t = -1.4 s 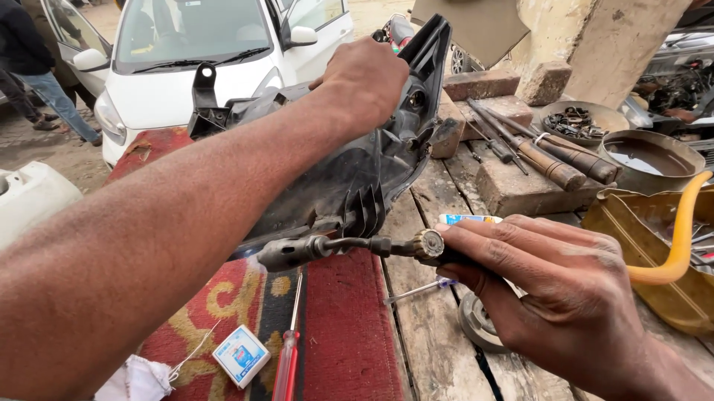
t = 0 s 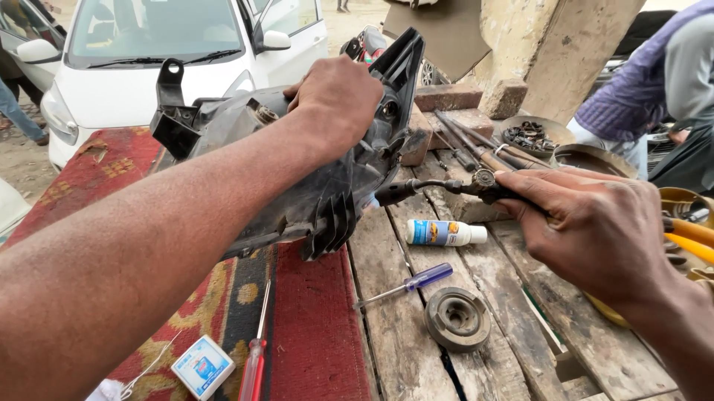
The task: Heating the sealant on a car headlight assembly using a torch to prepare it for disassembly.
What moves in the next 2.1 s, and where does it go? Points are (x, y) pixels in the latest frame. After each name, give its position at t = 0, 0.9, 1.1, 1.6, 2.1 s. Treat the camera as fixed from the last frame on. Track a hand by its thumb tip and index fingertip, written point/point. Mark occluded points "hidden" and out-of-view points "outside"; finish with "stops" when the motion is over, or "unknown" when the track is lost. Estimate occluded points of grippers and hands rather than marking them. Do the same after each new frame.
gas torch with orange hose: (477, 185) (495, 142) (496, 124) (506, 71) (511, 54)
left hand: (326, 107)/(328, 101) (344, 100)/(342, 120) (343, 107)/(343, 125) (339, 109)/(333, 121) (338, 119)/(336, 119)
right hand: (509, 197)/(495, 174) (525, 159)/(515, 139) (522, 138)/(514, 119) (538, 90)/(530, 75) (537, 72)/(529, 58)

